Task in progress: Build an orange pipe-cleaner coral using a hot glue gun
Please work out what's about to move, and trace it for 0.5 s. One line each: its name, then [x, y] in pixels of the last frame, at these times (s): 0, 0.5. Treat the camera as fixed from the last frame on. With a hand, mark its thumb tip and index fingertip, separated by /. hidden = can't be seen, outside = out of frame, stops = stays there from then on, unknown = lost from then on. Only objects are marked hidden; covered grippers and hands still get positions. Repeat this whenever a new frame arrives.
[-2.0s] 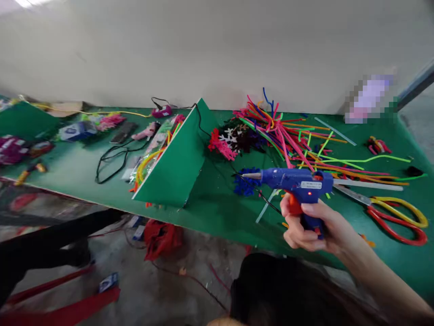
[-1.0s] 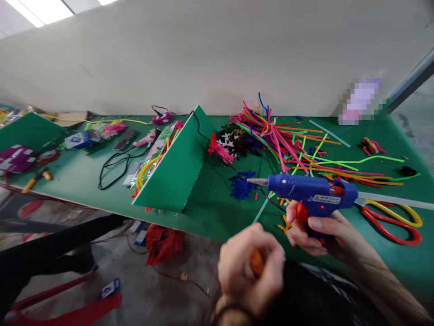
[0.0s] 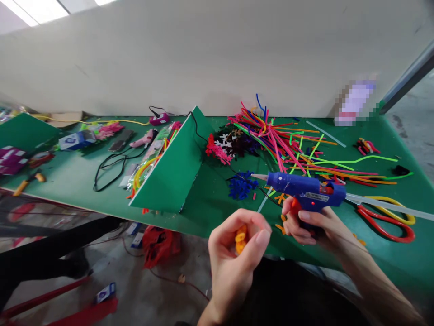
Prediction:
orange pipe-cleaner coral cluster: [241, 240] [230, 237]
left hand: [265, 226]/[264, 235] [230, 216]/[230, 233]

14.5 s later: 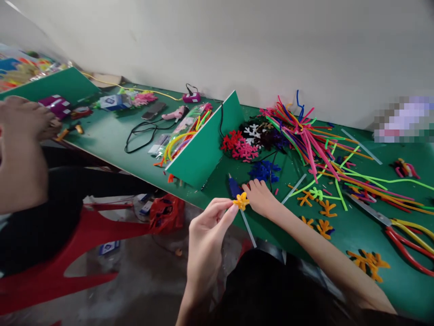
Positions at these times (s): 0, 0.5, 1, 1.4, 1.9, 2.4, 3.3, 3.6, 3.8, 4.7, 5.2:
blue hot glue gun: [235, 188] [246, 191] stops
orange pipe-cleaner coral cluster: [241, 201] [285, 218] [323, 227] [343, 239] [350, 244] [353, 241] [357, 232] [358, 229] [361, 230] [309, 177] [341, 162]
orange pipe-cleaner branch: [324, 228] [324, 228] [324, 228] [333, 221] [348, 218] [346, 221] [409, 232] [416, 249] [427, 245] [385, 186] [433, 191]
left hand: [237, 206]/[238, 208] [282, 219]/[278, 221] [320, 228]/[313, 231] [338, 237]/[333, 243] [346, 243]/[339, 247] [350, 241]/[342, 243] [352, 231]/[345, 236] [353, 227]/[346, 233] [355, 227]/[347, 233] [318, 180]/[307, 179] [338, 163]/[336, 163]
right hand: [251, 193]/[245, 188] [335, 211]/[326, 204] [336, 230]/[324, 218] [344, 226]/[333, 220] [352, 223]/[344, 214] [355, 219]/[342, 217] [422, 235]/[403, 232] [424, 247]/[408, 240] [430, 248]/[418, 233] [394, 193]/[385, 187] unknown

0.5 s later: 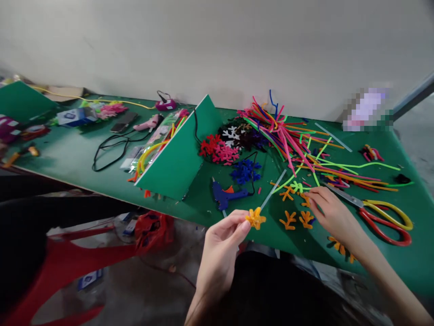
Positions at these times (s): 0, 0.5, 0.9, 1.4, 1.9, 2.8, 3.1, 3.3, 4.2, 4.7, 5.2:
orange pipe-cleaner coral cluster: [256, 218] [293, 220] [310, 229] [316, 233] [318, 229] [320, 220] [320, 218] [323, 218] [282, 173] [302, 156] [344, 144]
orange pipe-cleaner branch: [306, 219] [306, 219] [312, 212] [325, 207] [323, 210] [365, 213] [366, 228] [373, 223] [344, 173] [378, 173] outside
left hand: [251, 220]/[250, 222] [289, 222]/[285, 226] [305, 229]/[302, 235] [311, 233]/[307, 237] [314, 231]/[309, 234] [315, 220]/[310, 226] [315, 217]/[311, 223] [316, 216]/[311, 223] [290, 175]/[281, 175] [299, 157]/[298, 158] [338, 154]/[335, 156]
right hand: [311, 202]/[303, 197] [316, 220]/[305, 210] [322, 215]/[314, 211] [328, 211]/[321, 203] [330, 206]/[321, 206] [374, 214]/[362, 213] [372, 225]/[362, 220] [377, 225]/[367, 213] [352, 178]/[345, 174] unknown

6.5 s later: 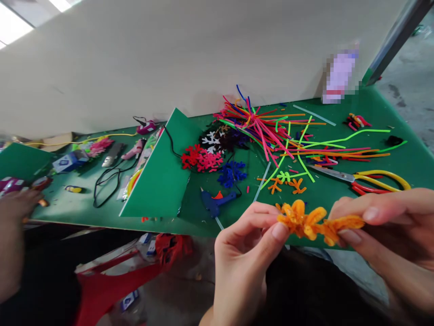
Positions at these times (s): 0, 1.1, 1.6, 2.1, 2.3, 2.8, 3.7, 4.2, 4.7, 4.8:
orange pipe-cleaner coral cluster: [295, 219] [304, 220] [310, 221] [311, 221] [312, 216] [271, 189] [287, 203] [298, 216] [295, 218] [294, 218]
orange pipe-cleaner branch: [334, 227] [339, 226] [346, 224] [346, 225] [345, 223] [289, 192] [301, 210] [315, 225] [313, 229] [312, 228]
orange pipe-cleaner branch: hidden hidden hidden hidden hidden [349, 225] [374, 180] hidden hidden hidden
left hand: [289, 224]/[282, 227] [295, 222]/[290, 223] [303, 224]/[297, 225] [305, 227]/[298, 227] [305, 219]/[296, 220] [263, 190]/[261, 191] [279, 201]/[274, 204] [291, 211]/[288, 216] [286, 214]/[284, 216] [286, 213]/[284, 219]
right hand: [337, 233]/[371, 224] [339, 235]/[366, 230] [345, 232]/[370, 226] [342, 230]/[371, 230] [341, 225]/[363, 219] [341, 216]/[335, 218] [352, 182]/[350, 175] [365, 191]/[355, 183] [367, 199]/[378, 192] [371, 204]/[378, 198]

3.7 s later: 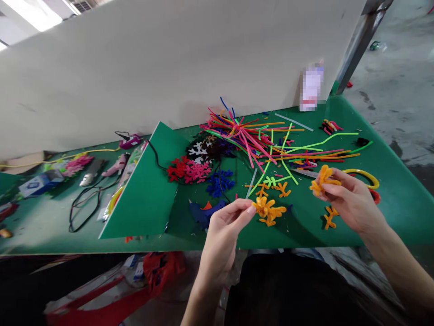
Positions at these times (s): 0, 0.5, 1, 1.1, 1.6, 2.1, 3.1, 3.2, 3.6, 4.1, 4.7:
orange pipe-cleaner coral cluster: [264, 208] [273, 219] [270, 221] [269, 221] [276, 223] [280, 221] [282, 222] [277, 220] [266, 219] [256, 217] [279, 232]
orange pipe-cleaner branch: [277, 213] [287, 226] [286, 230] [285, 229] [290, 232] [294, 231] [295, 234] [290, 231] [278, 229] [272, 225] [293, 250]
orange pipe-cleaner branch: [323, 182] [313, 196] [318, 206] [313, 206] [309, 209] [309, 207] [304, 209] [305, 205] [308, 200] [300, 201] [300, 201]
left hand: [257, 206]/[254, 210] [267, 215]/[265, 220] [262, 219]/[262, 221] [262, 218]/[262, 223] [270, 220]/[267, 225] [273, 218]/[271, 222] [277, 217]/[275, 221] [275, 215]/[272, 219] [259, 215]/[258, 220] [251, 214]/[250, 220] [277, 225]/[273, 232]
right hand: [320, 183]/[320, 177] [323, 192]/[318, 185] [325, 199]/[328, 192] [329, 202]/[327, 198] [323, 203]/[324, 170] [325, 198]/[333, 179] [322, 205]/[323, 191] [322, 201]/[323, 189] [317, 193]/[310, 190] [275, 211]/[271, 215] [317, 218]/[303, 224]

